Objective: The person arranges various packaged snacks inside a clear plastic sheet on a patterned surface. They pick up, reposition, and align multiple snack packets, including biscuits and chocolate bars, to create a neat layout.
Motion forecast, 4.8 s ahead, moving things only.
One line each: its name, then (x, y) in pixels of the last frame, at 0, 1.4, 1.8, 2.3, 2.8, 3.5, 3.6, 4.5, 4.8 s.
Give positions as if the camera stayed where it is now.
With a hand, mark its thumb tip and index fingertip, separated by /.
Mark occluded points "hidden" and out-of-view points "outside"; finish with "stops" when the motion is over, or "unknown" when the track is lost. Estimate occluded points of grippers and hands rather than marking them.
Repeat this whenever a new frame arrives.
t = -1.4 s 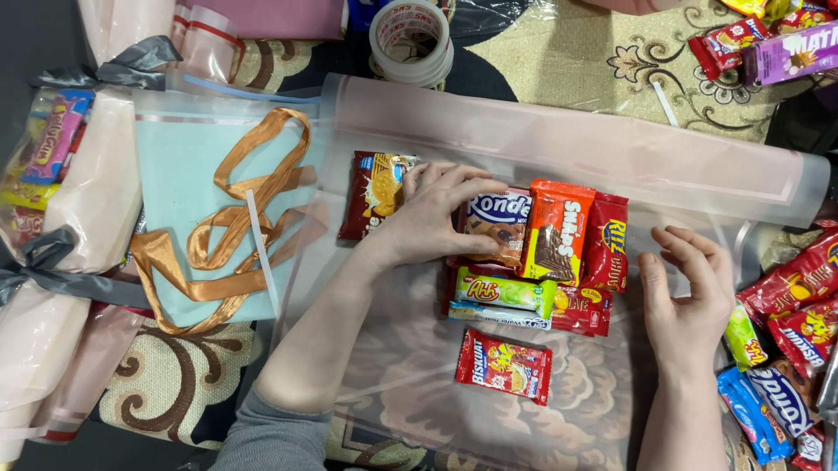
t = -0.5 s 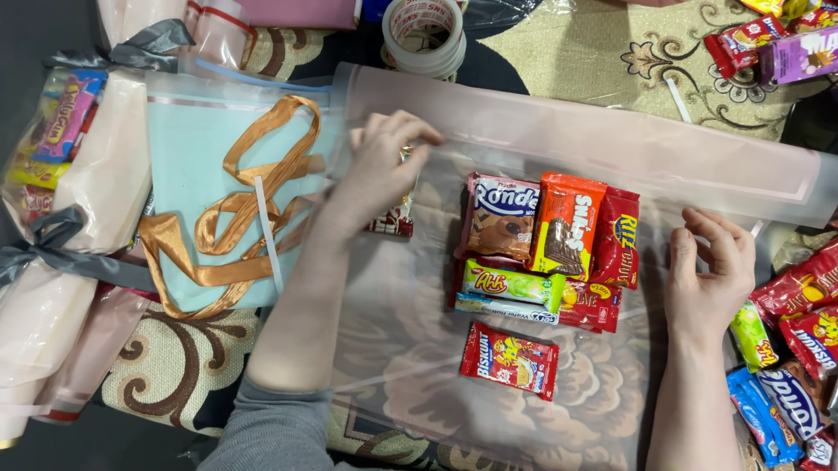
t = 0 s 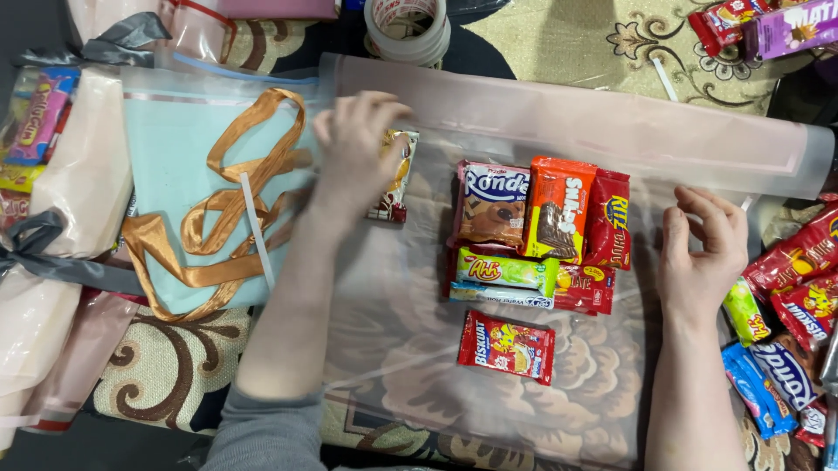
brown Ronde biscuit packet: (492, 204) (492, 204) (492, 204) (497, 217) (497, 221) (457, 164) (454, 163) (498, 224) (496, 227)
left hand: (403, 138)/(410, 115) (490, 297)/(489, 213) (477, 277)/(480, 220) (495, 257)/(506, 189) (499, 259)/(508, 191) (463, 198)/(452, 139) (463, 196)/(451, 138) (498, 261)/(511, 192) (494, 264)/(509, 199)
right hand: (680, 210)/(680, 194) (690, 209)/(687, 195) (684, 212)/(680, 199) (678, 228)/(671, 216) (674, 229)/(667, 218) (537, 231)/(529, 201) (518, 220)/(517, 184) (620, 237)/(620, 220) (632, 256)/(631, 240)

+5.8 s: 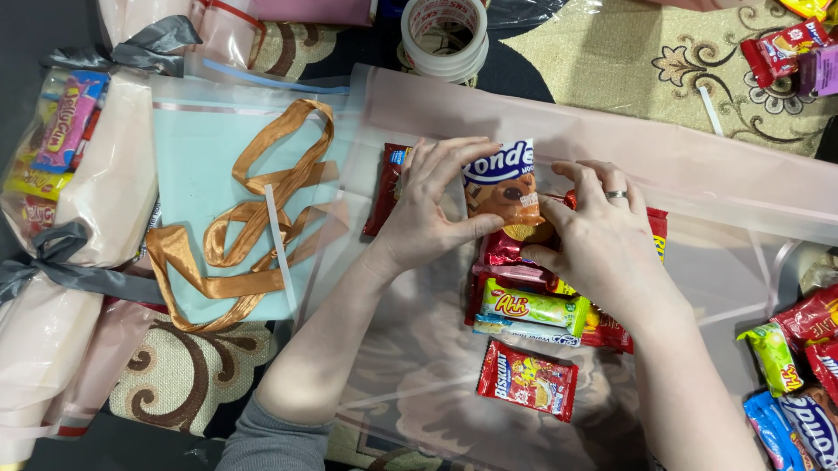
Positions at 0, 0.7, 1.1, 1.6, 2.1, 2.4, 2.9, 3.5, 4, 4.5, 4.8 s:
brown Ronde biscuit packet: (500, 183) (527, 242) (529, 243) (528, 245) (529, 243) (527, 240) (530, 228) (536, 214) stops
left hand: (503, 222)/(496, 152) (520, 283)/(541, 200) (508, 275)/(530, 216) (505, 278)/(526, 214) (506, 278)/(528, 208) (505, 280)/(527, 210) (505, 279)/(507, 225) (504, 286)/(512, 228) (503, 278)/(516, 225) (513, 312)/(517, 217) (511, 326)/(519, 213)
right hand: (523, 253)/(544, 203) (623, 265)/(626, 235) (671, 271)/(675, 246) (670, 273)/(672, 249) (522, 323)/(533, 297) (512, 318)/(533, 292) (699, 262)/(694, 239) (670, 266)/(682, 235) (533, 311)/(544, 277) (534, 302)/(548, 272) (678, 250)/(675, 221)

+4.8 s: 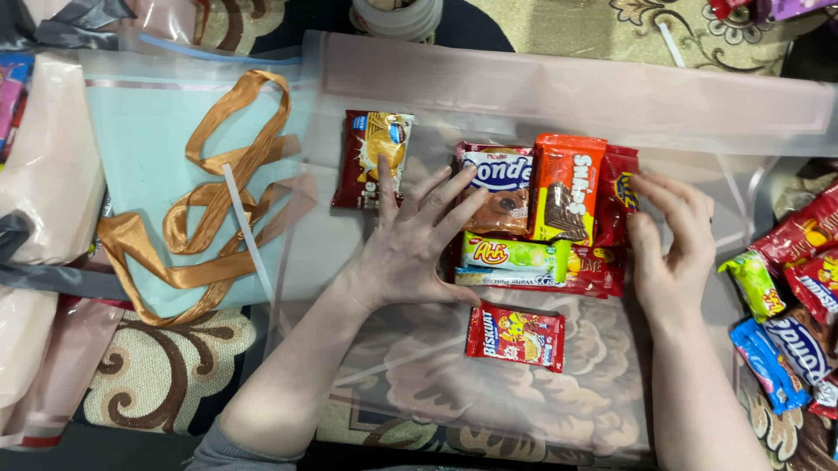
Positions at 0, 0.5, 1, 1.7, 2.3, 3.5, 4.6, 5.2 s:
green Ahh snack packet: (756, 285) (756, 285) (756, 285) (756, 285) (756, 285) (741, 250) (596, 256) (593, 254)
maroon and gold Marie biscuit packet: (373, 160) (373, 160) (373, 160) (373, 160) (376, 149) (380, 137) (359, 142) (359, 142)
left hand: (488, 305)/(483, 191) (491, 302)/(485, 190) (491, 300)/(489, 187) (490, 309)/(489, 184) (359, 158)/(349, 122) (400, 173)/(389, 149) (477, 275)/(485, 244) (479, 280)/(485, 245)
right hand: (642, 211)/(636, 183) (586, 231)/(592, 186) (631, 202)/(644, 176) (650, 194)/(657, 172) (668, 202)/(651, 189) (731, 266)/(750, 252) (584, 281)/(603, 251) (612, 278)/(629, 258)

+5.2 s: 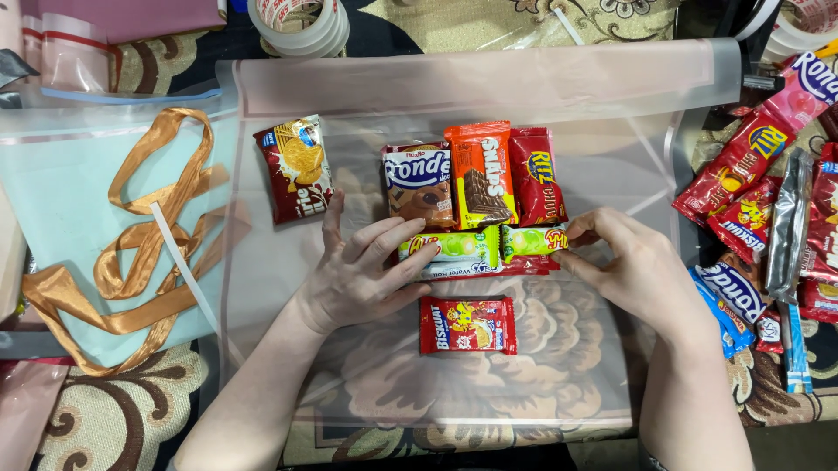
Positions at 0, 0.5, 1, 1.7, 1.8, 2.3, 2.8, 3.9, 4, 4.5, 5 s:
green Ahh snack packet: (537, 241) (537, 242) (538, 242) (517, 262) (519, 260) (515, 257) (512, 269) (518, 277) (518, 277) (566, 250) (531, 253)
left hand: (433, 283)/(432, 249) (434, 285)/(434, 249) (433, 288)/(435, 249) (501, 300)/(488, 262) (494, 284)/(493, 259) (509, 297)/(497, 281) (482, 259)/(486, 256) (493, 279)/(483, 280) (494, 280)/(484, 281) (477, 274)/(472, 279) (440, 287)/(443, 278)
right hand: (562, 261)/(573, 239) (567, 265)/(581, 239) (567, 257)/(570, 243) (541, 274)/(547, 245) (544, 275)/(550, 239) (527, 298)/(539, 271) (543, 298)/(545, 258) (532, 298)/(553, 267) (533, 301)/(553, 270) (589, 272)/(596, 242) (553, 272)/(550, 239)

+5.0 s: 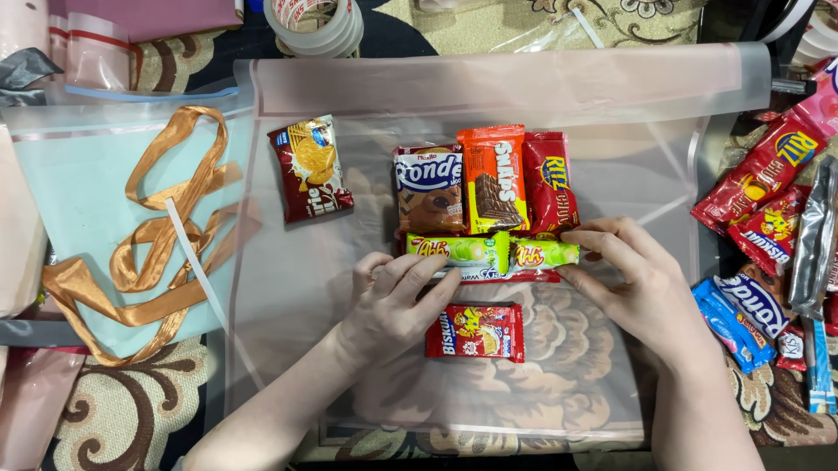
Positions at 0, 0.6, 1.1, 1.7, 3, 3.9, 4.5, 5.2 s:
green Ahh snack packet: (543, 253) (548, 250) (546, 254) (532, 272) stops
strip of clear tape: hidden hidden hidden hidden hidden hidden (750, 231) (744, 249)
left hand: (451, 283)/(454, 274) (453, 284)/(461, 275) (449, 288)/(461, 278) (390, 252)/(395, 240) (400, 269)/(398, 244) (696, 179)/(708, 191) (743, 149)/(747, 179) (763, 172)/(766, 192)
right hand: (566, 272)/(564, 238) (569, 270)/(568, 239) (575, 274)/(578, 242) (576, 251)/(565, 248) (604, 233)/(603, 217) (789, 160)/(793, 185) (727, 320)/(726, 339) (732, 326)/(729, 340)

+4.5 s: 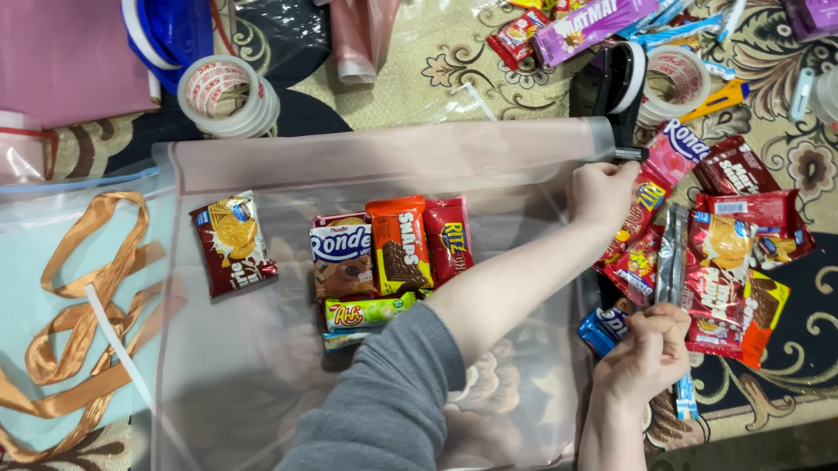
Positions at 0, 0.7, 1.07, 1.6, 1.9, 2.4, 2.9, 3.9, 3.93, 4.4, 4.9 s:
strip of clear tape: (646, 238) (642, 255) (547, 206) (396, 195) (381, 194) (380, 192) (378, 195) (364, 219) (363, 219) (372, 250) (375, 280)
left hand: (633, 167)/(640, 193) (650, 187)/(654, 203) (525, 119)/(529, 108) (365, 189)/(354, 197) (361, 202)/(353, 210) (366, 203)/(371, 208) (371, 211)/(372, 196) (358, 280)/(348, 249) (354, 278)/(346, 247) (343, 275)/(341, 262) (353, 260)/(342, 249)
right hand: (635, 320)/(636, 338) (639, 325)/(638, 338) (574, 306)/(574, 317) (425, 204)/(434, 212) (400, 178)/(405, 183) (389, 183)/(396, 188) (376, 188)/(384, 202) (379, 200)/(386, 205) (379, 201)/(385, 207) (401, 255)/(402, 253) (407, 298)/(405, 298)

